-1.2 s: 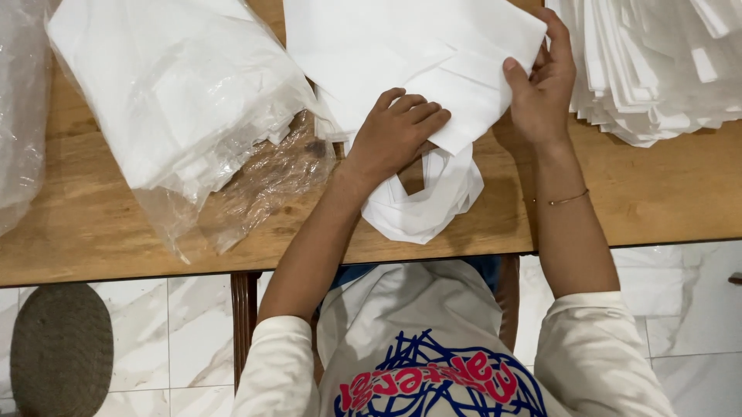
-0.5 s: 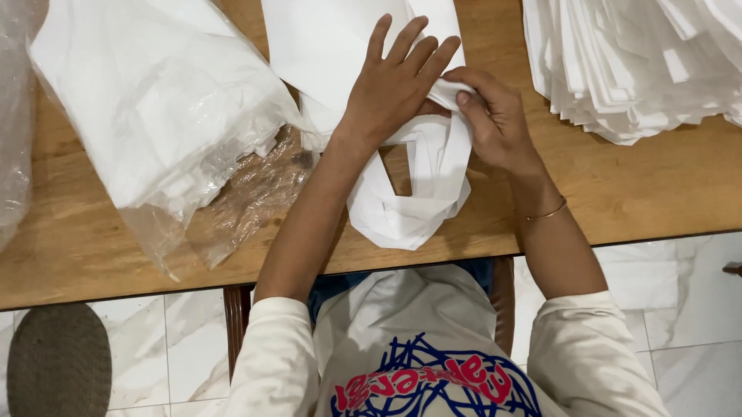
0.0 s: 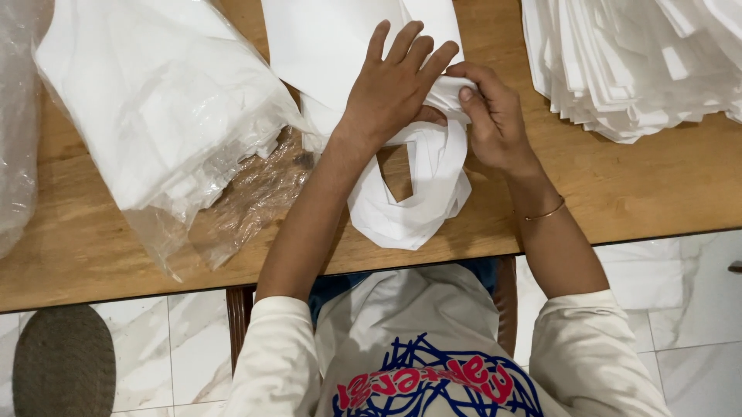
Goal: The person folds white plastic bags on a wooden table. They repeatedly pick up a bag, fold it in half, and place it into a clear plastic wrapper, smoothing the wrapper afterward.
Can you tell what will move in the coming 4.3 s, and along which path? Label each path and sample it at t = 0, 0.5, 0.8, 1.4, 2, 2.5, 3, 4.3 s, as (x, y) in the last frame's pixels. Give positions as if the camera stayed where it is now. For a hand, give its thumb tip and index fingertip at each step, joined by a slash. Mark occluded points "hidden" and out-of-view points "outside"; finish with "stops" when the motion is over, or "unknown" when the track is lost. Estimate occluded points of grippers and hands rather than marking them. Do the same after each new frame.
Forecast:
white bag bundle: (362, 46) (361, 51) (396, 66) (443, 62) (447, 54) (456, 68) (412, 37) (285, 211)
left hand: (445, 124)/(449, 46) (456, 87)/(434, 63) (458, 94)/(426, 54) (432, 66)/(388, 40) (428, 57)/(379, 35) (458, 81)/(411, 60) (405, 49)/(349, 19) (91, 108)/(88, 130)
right hand: (464, 89)/(452, 69) (454, 99)/(458, 65) (494, 71)/(501, 56) (581, 46)/(598, 44) (598, 41)/(612, 39) (482, 65)/(495, 66) (447, 50)/(466, 50) (320, 235)/(290, 200)

